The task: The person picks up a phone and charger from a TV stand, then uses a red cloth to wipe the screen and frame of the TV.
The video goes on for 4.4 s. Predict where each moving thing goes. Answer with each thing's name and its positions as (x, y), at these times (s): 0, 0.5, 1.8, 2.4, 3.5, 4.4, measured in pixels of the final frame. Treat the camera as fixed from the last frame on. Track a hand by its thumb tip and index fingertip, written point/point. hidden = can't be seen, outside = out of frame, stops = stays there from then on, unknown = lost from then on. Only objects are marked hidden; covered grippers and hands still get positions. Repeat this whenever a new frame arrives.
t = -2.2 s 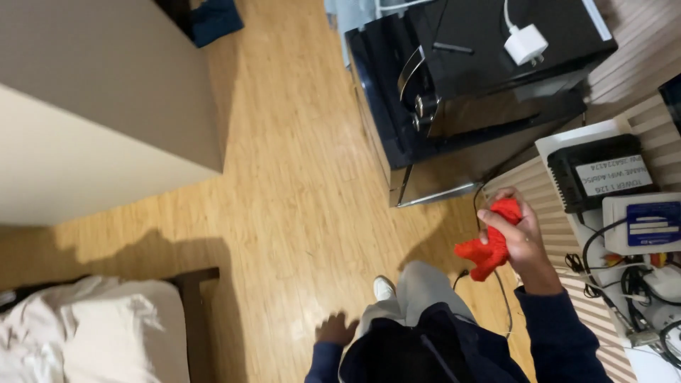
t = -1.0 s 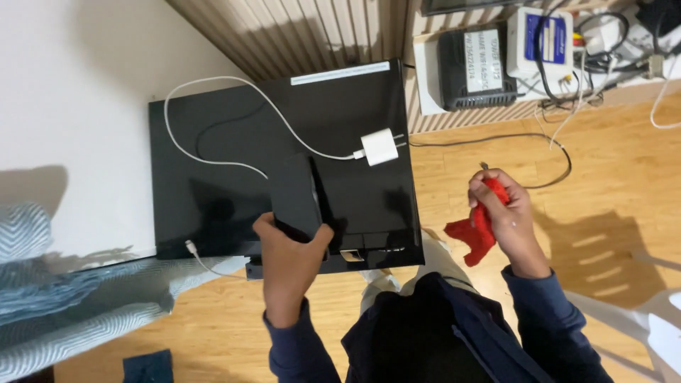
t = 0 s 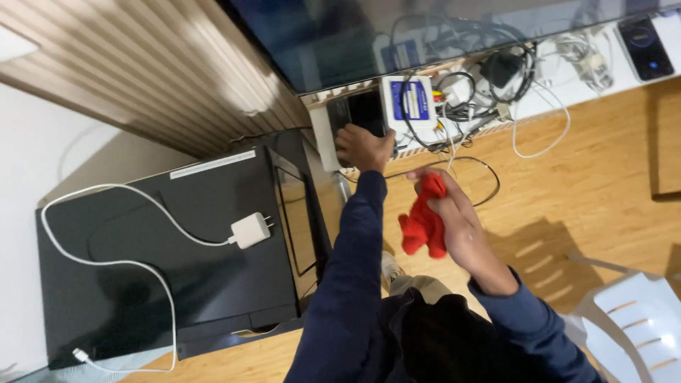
red cloth: (425, 218) (381, 228) outside outside outside (530, 361)
white charger with cable: (250, 230) (250, 230) outside outside outside (506, 350)
left hand: (391, 138)/(354, 131) (400, 203)/(383, 183) outside outside/(430, 382) (496, 351)/(496, 350) (475, 319)/(475, 329)
right hand: (432, 203)/(411, 169) (353, 207)/(347, 202) outside/(369, 376) outside/(434, 380) outside (494, 375)/(490, 332)

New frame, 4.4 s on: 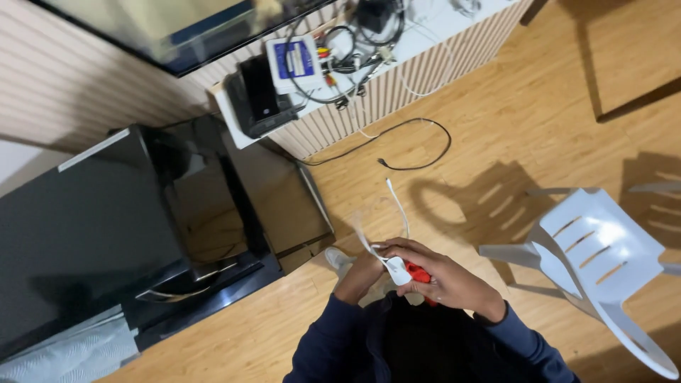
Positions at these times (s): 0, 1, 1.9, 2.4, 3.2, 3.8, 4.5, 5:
red cloth: (419, 276) (340, 208) (349, 72) (347, 73) (328, 85) (185, 241) (109, 242) (83, 189)
white charger with cable: (398, 270) (329, 148) (331, 29) (332, 31) (325, 30) (320, 29) stops
left hand: (397, 258)/(400, 268) (314, 196)/(285, 155) (328, 69)/(326, 58) (324, 63)/(307, 48) (322, 94)/(320, 89) (141, 288)/(144, 277) (132, 236)/(54, 233) (139, 191)/(92, 167)
right hand: (392, 296)/(381, 257) (356, 131)/(323, 140) (340, 17)/(333, 44) (333, 25)/(331, 39) (331, 71)/(324, 59) (200, 210)/(180, 194) (128, 223)/(87, 195) (97, 195)/(87, 163)

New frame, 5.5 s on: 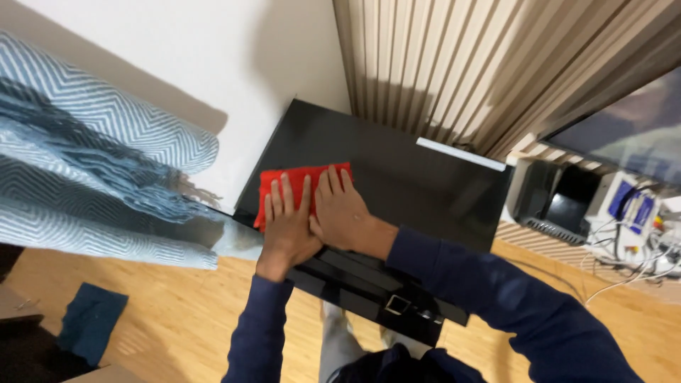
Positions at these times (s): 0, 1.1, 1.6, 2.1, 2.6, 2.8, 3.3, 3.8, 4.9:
red cloth: (302, 191) (425, 270) (456, 176) (452, 174) (375, 232) (305, 206) (325, 225) (470, 195) (300, 206)
left hand: (317, 227)/(308, 178) (370, 306)/(441, 280) (519, 203)/(525, 154) (504, 207)/(493, 158) (393, 284)/(401, 228) (325, 239)/(328, 193) (346, 269)/(343, 208) (513, 221)/(519, 182) (315, 232)/(296, 185)
right hand: (312, 220)/(319, 185) (381, 295)/(436, 283) (450, 178)/(490, 148) (459, 200)/(491, 160) (367, 263)/(399, 232) (297, 231)/(319, 193) (316, 257)/(335, 216) (458, 220)/(484, 194) (289, 232)/(307, 193)

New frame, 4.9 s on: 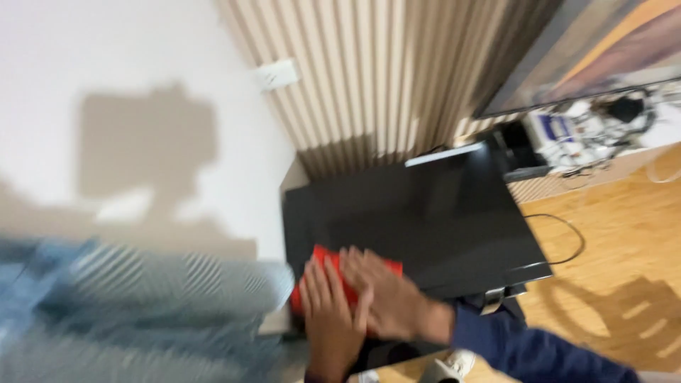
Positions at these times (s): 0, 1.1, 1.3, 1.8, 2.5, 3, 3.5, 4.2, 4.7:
red cloth: (343, 279) (457, 247) (374, 266) (348, 264) (452, 162) (464, 220) (352, 275) (475, 196) (440, 164)
left hand: (371, 293)/(329, 262) (477, 270)/(454, 228) (393, 284)/(366, 247) (374, 271)/(340, 237) (482, 150)/(455, 141) (504, 247)/(485, 209) (376, 294)/(354, 259) (503, 229)/(487, 186) (463, 182)/(441, 155)
right hand: (349, 309)/(340, 264) (458, 274)/(473, 236) (376, 289)/(379, 247) (357, 286)/(350, 244) (469, 169)/(464, 146) (483, 253)/(493, 216) (364, 296)/(367, 255) (471, 232)/(488, 198) (439, 182)/(447, 152)

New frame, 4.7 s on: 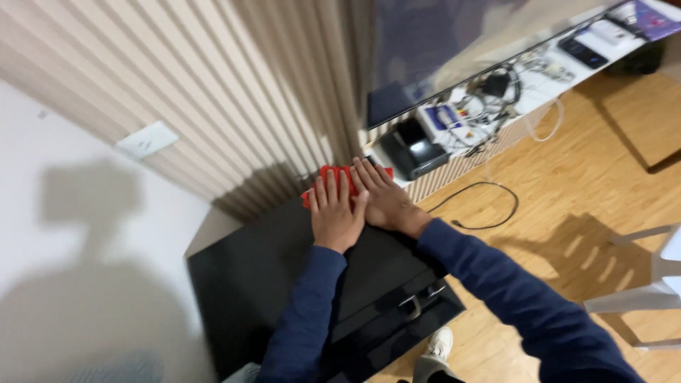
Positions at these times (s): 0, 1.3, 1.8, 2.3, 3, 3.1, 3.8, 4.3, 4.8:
red cloth: (346, 183) (309, 204) (397, 222) (310, 312) (267, 226) (294, 211) (339, 188) (255, 274) (347, 309)
left hand: (368, 196)/(343, 174) (339, 203)/(293, 194) (447, 236)/(419, 199) (345, 347)/(296, 306) (298, 234)/(253, 228) (319, 219)/(279, 209) (359, 204)/(325, 186) (268, 293)/(224, 286) (387, 342)/(322, 305)
right hand: (351, 199)/(351, 169) (320, 217)/(308, 184) (436, 228)/(422, 189) (315, 330)/(306, 286) (274, 239)/(266, 211) (302, 222)/(295, 196) (344, 202)/(344, 171) (257, 293)/(247, 259) (354, 328)/(349, 279)

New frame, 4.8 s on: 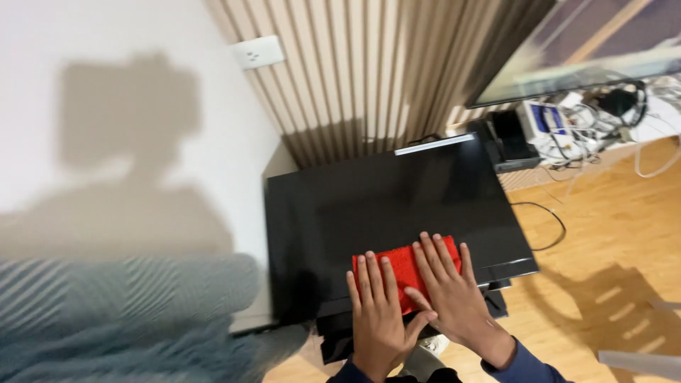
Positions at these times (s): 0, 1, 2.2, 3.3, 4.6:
red cloth: (405, 271) (445, 183) (318, 176) (495, 205) (441, 145)
left hand: (439, 313)/(383, 259) (474, 205)/(442, 170) (331, 183)/(296, 170) (543, 232)/(512, 183) (468, 153)/(435, 130)
right hand: (405, 291)/(415, 244) (448, 200)/(464, 166) (332, 198)/(330, 162) (524, 237)/(518, 207) (440, 137)/(451, 127)

